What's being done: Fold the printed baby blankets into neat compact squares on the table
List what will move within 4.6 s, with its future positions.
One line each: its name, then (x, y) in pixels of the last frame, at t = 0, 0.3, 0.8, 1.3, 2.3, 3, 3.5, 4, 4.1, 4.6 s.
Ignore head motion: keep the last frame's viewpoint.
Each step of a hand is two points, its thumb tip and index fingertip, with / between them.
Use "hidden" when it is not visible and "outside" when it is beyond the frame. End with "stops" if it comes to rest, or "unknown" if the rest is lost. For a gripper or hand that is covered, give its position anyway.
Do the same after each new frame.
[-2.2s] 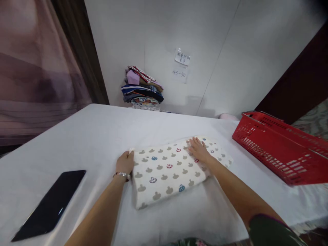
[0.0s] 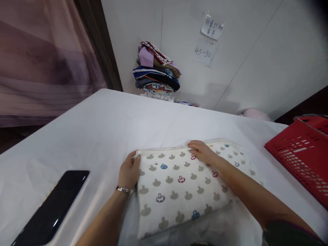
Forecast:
cream mushroom-print baby blanket: (189, 184) (189, 185) (189, 185) (190, 184) (189, 184) (189, 184) (190, 183) (198, 181) stops
left hand: (140, 156)/(140, 152) (140, 156)/(139, 152) (140, 156)/(140, 153) (140, 156)/(139, 152) (140, 156)/(139, 152) (140, 156)/(140, 152) (140, 157)/(139, 149) (162, 153)/(166, 149) (164, 155)/(168, 153) (167, 155)/(165, 158)
right hand: (191, 151)/(187, 148) (192, 151)/(189, 152) (192, 150)/(188, 151) (191, 150)/(191, 152) (192, 151)/(189, 151) (191, 151)/(190, 152) (191, 151)/(190, 154) stops

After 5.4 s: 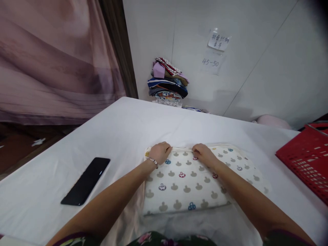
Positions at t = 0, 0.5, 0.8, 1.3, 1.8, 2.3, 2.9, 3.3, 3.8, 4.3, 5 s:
cream mushroom-print baby blanket: (198, 178) (197, 179) (197, 178) (197, 179) (197, 179) (197, 178) (197, 177) (205, 176) (197, 175) (191, 178) (188, 176)
left hand: (171, 147)/(171, 152) (174, 160)/(172, 161) (172, 155)/(171, 157) (171, 153)/(171, 155) (172, 153)/(171, 157) (171, 149)/(170, 152) (170, 148)/(169, 150) (166, 149)/(161, 149) (159, 147)/(156, 149) (171, 162)/(170, 149) (170, 161)/(170, 149)
right hand: (195, 152)/(194, 154) (195, 155)/(193, 155) (196, 153)/(195, 155) (194, 153)/(194, 155) (195, 154)/(194, 155) (194, 149)/(191, 148) (191, 150)/(188, 147) (179, 165)/(177, 154) (178, 165)/(176, 153) (189, 162)/(187, 148) (224, 147)/(218, 143)

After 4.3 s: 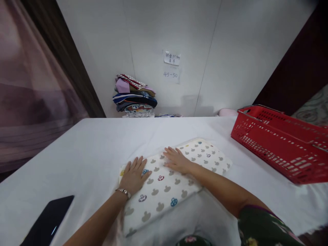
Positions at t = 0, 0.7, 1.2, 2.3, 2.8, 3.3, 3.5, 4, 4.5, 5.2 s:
cream mushroom-print baby blanket: (172, 181) (170, 181) (169, 182) (176, 176) (183, 179) (187, 174) (183, 178) (153, 192) (153, 193) (152, 190)
left hand: (149, 173)/(147, 161) (149, 172)/(147, 161) (150, 173)/(147, 161) (148, 191)/(145, 176) (140, 220)/(136, 201) (140, 200)/(143, 187) (143, 181)/(149, 176) (112, 184)/(137, 181) (129, 179)/(127, 169) (125, 172)/(120, 165)
right hand: (166, 166)/(163, 154) (194, 143)/(190, 141) (192, 140)/(190, 142) (217, 153)/(219, 153) unknown

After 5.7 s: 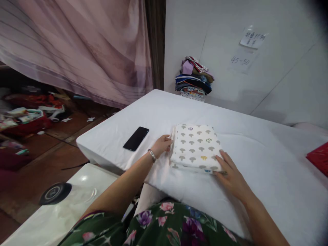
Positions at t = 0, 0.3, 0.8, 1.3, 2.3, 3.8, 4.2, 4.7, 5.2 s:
left hand: (174, 141)/(171, 136) (176, 146)/(172, 138) (180, 155)/(176, 143) (184, 135)/(178, 129) (179, 130)/(179, 127) (182, 125)/(179, 121) (178, 123)/(177, 122) (166, 149)/(167, 147) (175, 161)/(177, 160)
right hand: (217, 171)/(216, 156) (221, 170)/(219, 155) (225, 169)/(225, 157) (224, 168)/(226, 156) (199, 131)/(196, 125) (194, 129)/(194, 127) (190, 141)/(187, 134) (190, 156)/(186, 155) (188, 162)/(184, 160)

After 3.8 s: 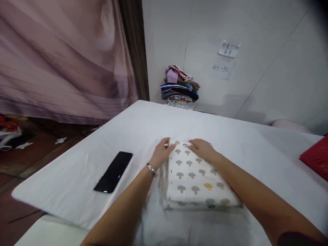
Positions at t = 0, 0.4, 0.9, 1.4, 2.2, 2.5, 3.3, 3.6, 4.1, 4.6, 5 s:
cream mushroom-print baby blanket: (197, 175) (195, 173) (198, 174) (200, 181) (195, 173) (194, 173) (199, 172) (199, 173) (210, 172) (214, 173) (213, 174)
left hand: (175, 144)/(170, 139) (169, 143)/(168, 139) (157, 186)/(158, 179) (171, 202)/(173, 200) (181, 156)/(181, 147) (179, 155)/(177, 145) (169, 166)/(160, 157) (175, 177)/(162, 163) (195, 189)/(180, 168) (204, 213)/(218, 199) (207, 230)/(215, 207)
right hand: (189, 146)/(188, 143) (187, 169)/(182, 158) (190, 192)/(184, 188) (188, 202)/(183, 198) (191, 187)/(189, 169) (199, 167)/(197, 154) (225, 172)/(225, 165) (223, 177)/(217, 165) (247, 159)/(243, 156) (249, 191)/(247, 172) (249, 186)/(244, 172)

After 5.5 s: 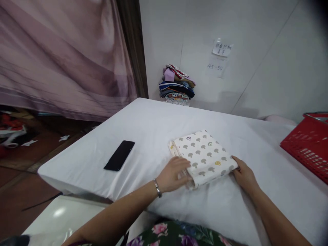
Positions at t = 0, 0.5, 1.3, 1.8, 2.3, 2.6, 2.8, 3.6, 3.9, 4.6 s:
cream mushroom-print baby blanket: (202, 157) (201, 158) (201, 156) (201, 156) (201, 156) (197, 158) (201, 158) (204, 99) (188, 134) (188, 139)
left hand: (191, 178)/(192, 167) (178, 147)/(176, 143) (171, 143)/(173, 139) (179, 138)/(175, 136) (176, 140)/(172, 135) (179, 138)/(171, 136) (180, 138)/(175, 138) (178, 101)/(181, 77) (170, 147)/(179, 137) (169, 154)/(178, 147)
right hand: (233, 167)/(231, 156) (233, 170)/(225, 157) (208, 189)/(186, 173) (199, 193)/(185, 172) (198, 189)/(190, 171) (216, 147)/(216, 140) (207, 134)/(208, 132) (225, 103)/(225, 92) (209, 147)/(206, 139) (213, 159)/(206, 149)

